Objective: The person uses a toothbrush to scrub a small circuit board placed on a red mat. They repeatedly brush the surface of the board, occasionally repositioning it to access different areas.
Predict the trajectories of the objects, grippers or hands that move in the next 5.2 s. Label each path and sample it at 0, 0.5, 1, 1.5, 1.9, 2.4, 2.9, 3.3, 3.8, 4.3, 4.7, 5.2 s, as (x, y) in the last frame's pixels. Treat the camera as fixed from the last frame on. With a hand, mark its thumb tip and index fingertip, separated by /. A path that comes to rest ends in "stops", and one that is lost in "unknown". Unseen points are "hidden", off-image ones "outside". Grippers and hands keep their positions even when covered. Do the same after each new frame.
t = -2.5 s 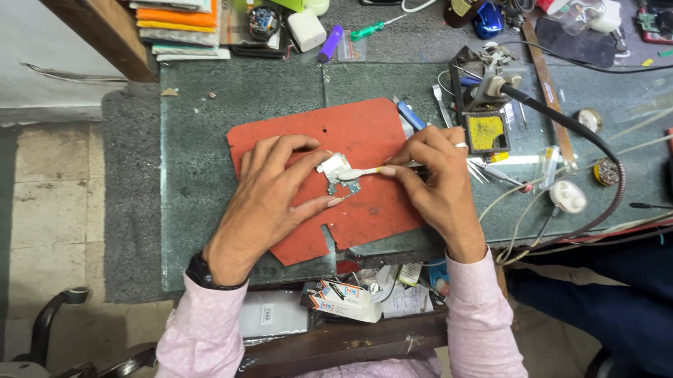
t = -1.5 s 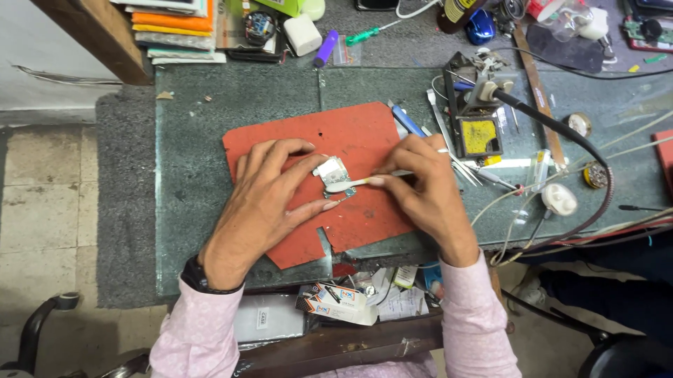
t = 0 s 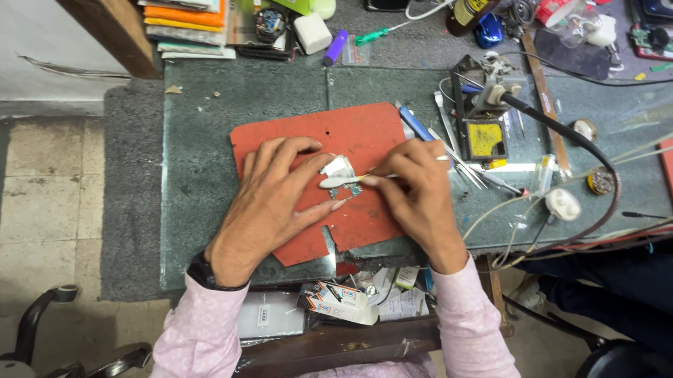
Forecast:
white and yellow toothbrush: (376, 176) (385, 173) (389, 172) (396, 171) (386, 181) (387, 224) (374, 213) (367, 191) (366, 190) (365, 192) (366, 195) (368, 196)
right hand: (372, 180)/(381, 177) (378, 176)/(385, 171) (381, 173)/(389, 168) (384, 170)/(393, 168) (378, 184)/(388, 180) (398, 240)/(392, 216) (380, 234)/(374, 202) (372, 213)/(367, 187) (369, 211)/(364, 185) (372, 213)/(365, 187) stops

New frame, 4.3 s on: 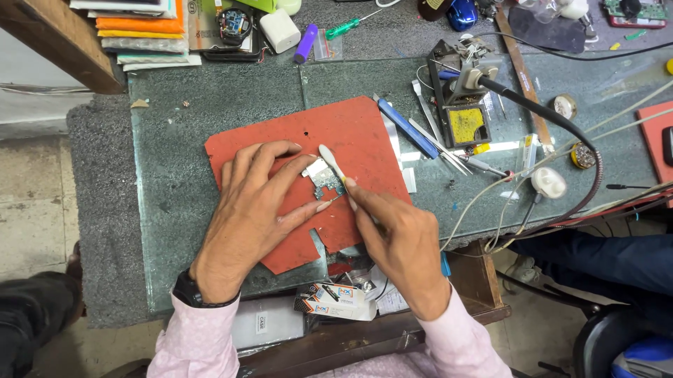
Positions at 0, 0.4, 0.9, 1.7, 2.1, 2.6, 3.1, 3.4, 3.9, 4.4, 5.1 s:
white and yellow toothbrush: (351, 188) (353, 191) (354, 193) (364, 217) (371, 228) (378, 222) (371, 218) (355, 195) (357, 191) (368, 203) (403, 195)
small circuit board: (324, 177) (325, 178) (324, 178) (323, 177) (325, 181) (331, 178) (338, 172) (335, 172) (333, 168) (332, 167) (326, 169)
left hand: (321, 210)/(311, 155) (321, 211)/(314, 156) (322, 211)/(314, 156) (324, 211)/(312, 159) (312, 192)/(312, 163) (321, 205)/(317, 152) (331, 209)/(309, 159) (334, 204)/(309, 162) (332, 196)/(314, 162) (330, 193)/(312, 160) (323, 194)/(318, 172)
right hand: (360, 209)/(351, 184) (361, 212)/(353, 188) (361, 213)/(352, 188) (368, 234)/(362, 213) (381, 249)/(374, 224) (383, 234)/(381, 207) (374, 233)/(370, 203) (360, 210)/(352, 189) (365, 207)/(358, 186) (368, 209)/(360, 186) (411, 210)/(415, 188)

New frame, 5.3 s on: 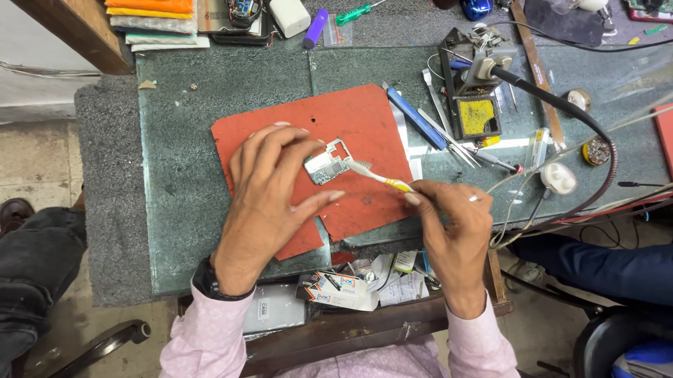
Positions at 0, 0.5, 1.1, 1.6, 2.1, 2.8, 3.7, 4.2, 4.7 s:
white and yellow toothbrush: (405, 188) (393, 173) (385, 151) (387, 158) (386, 156) (379, 172) (377, 173) (373, 167) (376, 162)
left hand: (340, 200)/(319, 147) (336, 213)/(318, 150) (323, 203)/(318, 150) (318, 201)/(319, 150) (309, 196)/(323, 154) (305, 193)/(324, 154) (306, 194)/(325, 153) (310, 192)/(325, 152) (317, 198)/(323, 143)
right hand: (413, 194)/(412, 187) (393, 171)/(405, 172) (383, 149)/(403, 149) (382, 155)/(400, 155) (382, 153)/(397, 154) (372, 173)/(388, 168) (371, 172)/(388, 168) (366, 166)/(386, 164) (373, 158)/(391, 161)

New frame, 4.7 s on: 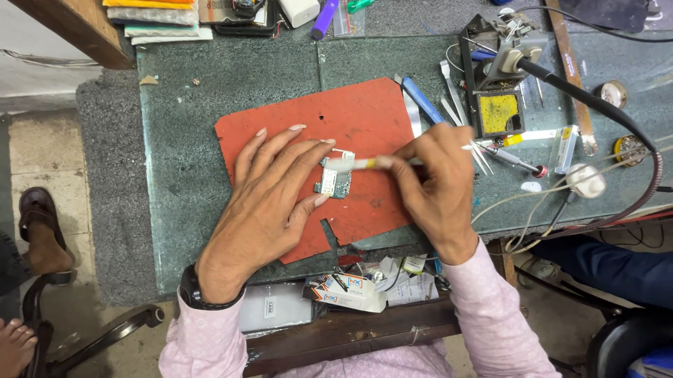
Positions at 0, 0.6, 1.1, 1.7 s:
white and yellow toothbrush: (386, 163) (375, 164) (382, 160) (399, 153)
right hand: (383, 158)/(402, 162) (368, 166)/(385, 160) (381, 159)/(392, 158) (395, 150)/(412, 153)

